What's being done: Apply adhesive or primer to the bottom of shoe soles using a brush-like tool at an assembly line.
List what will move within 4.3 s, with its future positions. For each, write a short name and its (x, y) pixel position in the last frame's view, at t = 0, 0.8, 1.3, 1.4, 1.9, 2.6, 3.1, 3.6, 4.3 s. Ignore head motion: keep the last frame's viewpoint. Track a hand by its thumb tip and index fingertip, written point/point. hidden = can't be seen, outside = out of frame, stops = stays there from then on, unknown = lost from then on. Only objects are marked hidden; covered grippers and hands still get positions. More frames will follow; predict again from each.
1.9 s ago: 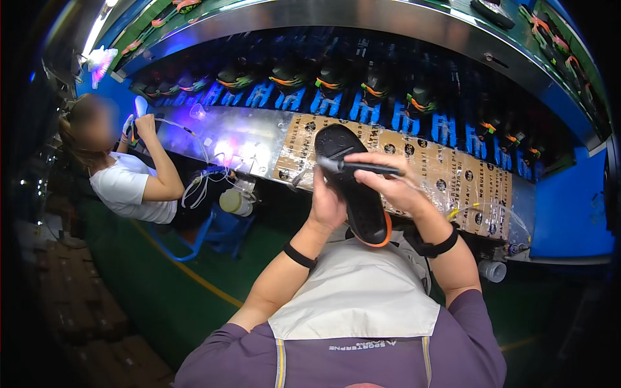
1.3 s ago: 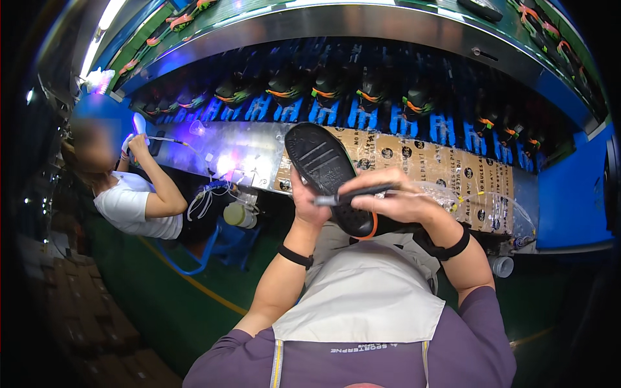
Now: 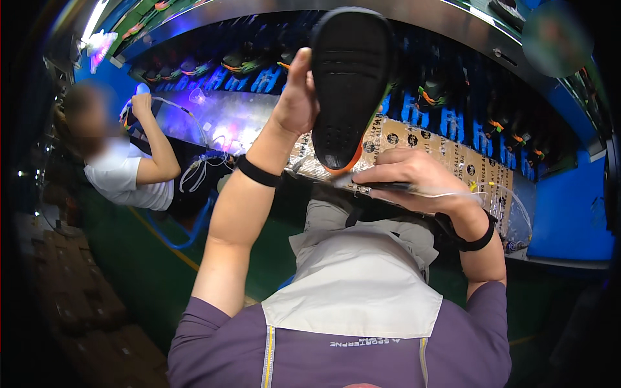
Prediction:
black shoe sole with orange heel: (347, 87) (341, 96) (337, 163) (342, 160) (353, 153) (352, 150) (357, 147) (334, 132) (307, 103)
black glue brush with feed tube: (376, 185) (404, 154) (395, 148) (390, 143) (368, 138) (365, 132) (366, 139) (359, 149) (359, 207)
left hand: (293, 45)/(352, 46) (310, 55)/(351, 65) (302, 165)/(347, 166) (318, 163)/(353, 160) (329, 159)/(360, 153) (325, 153)/(364, 143) (326, 154)/(369, 144) (304, 146)/(340, 132) (273, 117)/(337, 104)
right hand: (374, 195)/(358, 179) (402, 163)/(394, 146) (390, 148)/(386, 144) (380, 144)/(376, 142) (357, 133)/(361, 126) (358, 141)/(354, 122) (363, 145)/(357, 130) (357, 156)/(348, 135) (359, 221)/(343, 207)

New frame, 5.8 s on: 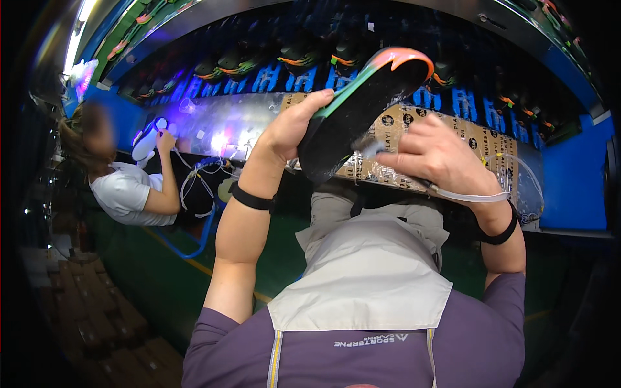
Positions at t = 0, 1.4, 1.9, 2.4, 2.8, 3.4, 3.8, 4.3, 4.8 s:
black shoe sole with orange heel: (362, 112) (326, 122) (347, 46) outside outside outside stops
black shoe sole with orange heel: hidden hidden hidden hidden hidden hidden outside (167, 5) (306, 128)
black glue brush with feed tube: (398, 167) (404, 117) (415, 129) (412, 130) (414, 131) (412, 137) (411, 136) (410, 133) (413, 137)
left hand: (328, 94)/(352, 103) (301, 131)/(341, 121) (287, 35)/(356, 31) outside outside (166, 6)/outside outside (172, 10)/(170, 11) (303, 127)/(312, 122)
right hand: (404, 164)/(391, 152) (399, 125)/(400, 103) (415, 136)/(416, 122) (411, 136)/(413, 121) (411, 136)/(413, 121) (410, 143)/(412, 128) (406, 141)/(409, 124) (405, 138)/(410, 122) (405, 139)/(402, 131)

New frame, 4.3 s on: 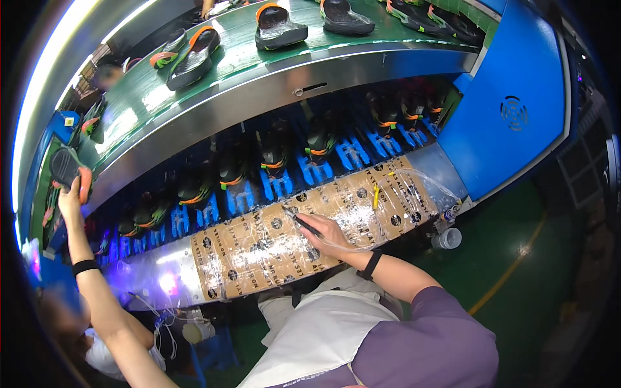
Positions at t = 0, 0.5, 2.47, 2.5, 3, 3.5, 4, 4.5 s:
black shoe sole with orange heel: (70, 173) (220, 264) (254, 278) (253, 279) (225, 283) (181, 279) (154, 269) (197, 241)
black glue brush with feed tube: (305, 224) (306, 232) (237, 265) (238, 275) (235, 285) (237, 309) (244, 318) (245, 310)
left hand: (76, 178)/(74, 177) (217, 265)/(222, 256) (214, 278)/(241, 254) (214, 278)/(241, 254) (189, 282)/(204, 256) (156, 283)/(184, 255) (121, 283)/(157, 237) (152, 224)/(191, 206)
right hand: (303, 231)/(301, 215) (300, 237)/(295, 232) (238, 272)/(225, 264) (238, 278)/(225, 270) (240, 294)/(226, 287) (240, 317)/(223, 310) (246, 327)/(223, 322) (248, 317)/(225, 317)

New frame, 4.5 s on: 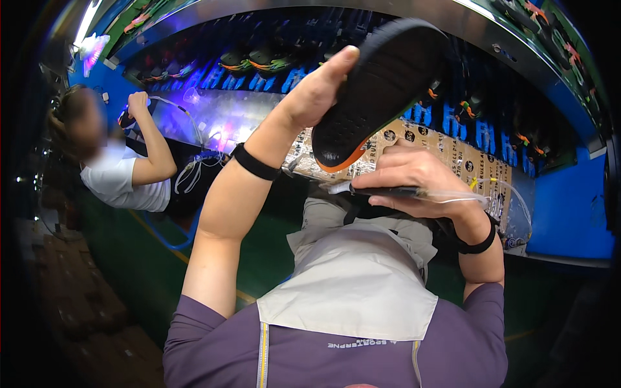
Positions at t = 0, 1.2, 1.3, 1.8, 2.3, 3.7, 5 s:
black shoe sole with orange heel: (376, 95) (326, 174) (334, 173) (348, 155) (350, 155) (303, 121) (355, 109)
black glue brush with feed tube: (380, 190) (397, 148) (389, 146) (362, 134) (371, 115) (346, 181) (359, 200)
left hand: (350, 45)/(386, 64) (290, 162)/(337, 171) (308, 166)/(348, 170) (325, 159)/(357, 152) (319, 154)/(361, 144) (269, 131)/(329, 119) (317, 89)/(344, 97)
right hand: (371, 200)/(354, 185) (390, 147)/(385, 142) (379, 146)/(376, 142) (355, 133)/(358, 122) (362, 122)/(364, 105) (335, 210)/(322, 196) (355, 213)/(337, 199)

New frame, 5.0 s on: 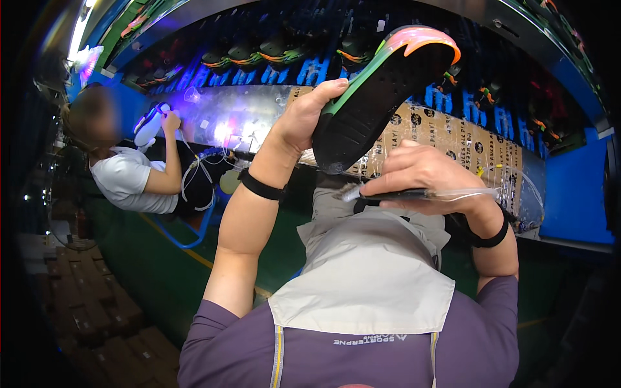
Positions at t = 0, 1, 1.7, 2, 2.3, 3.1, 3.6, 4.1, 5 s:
black shoe sole with orange heel: (378, 99) (353, 122) (355, 118) (349, 116) (337, 118) outside outside outside outside
black glue brush with feed tube: (390, 194) (381, 180) (409, 131) (409, 142) (411, 136) (420, 132) (418, 131) (419, 129) (404, 114)
left hand: (339, 81)/(368, 88) (331, 113)/(370, 118) (337, 121)/(357, 114) (328, 119)/(347, 112) (301, 117)/(336, 111) outside (396, 28)/(398, 36) outside (297, 269)/(296, 273)
right hand: (387, 207)/(368, 194) (381, 189)/(371, 171) (402, 133)/(397, 128) (403, 140)/(400, 135) (405, 138)/(403, 132) (418, 135)/(421, 121) (415, 133)/(419, 121) (415, 132)/(420, 119) (402, 115)/(399, 102)

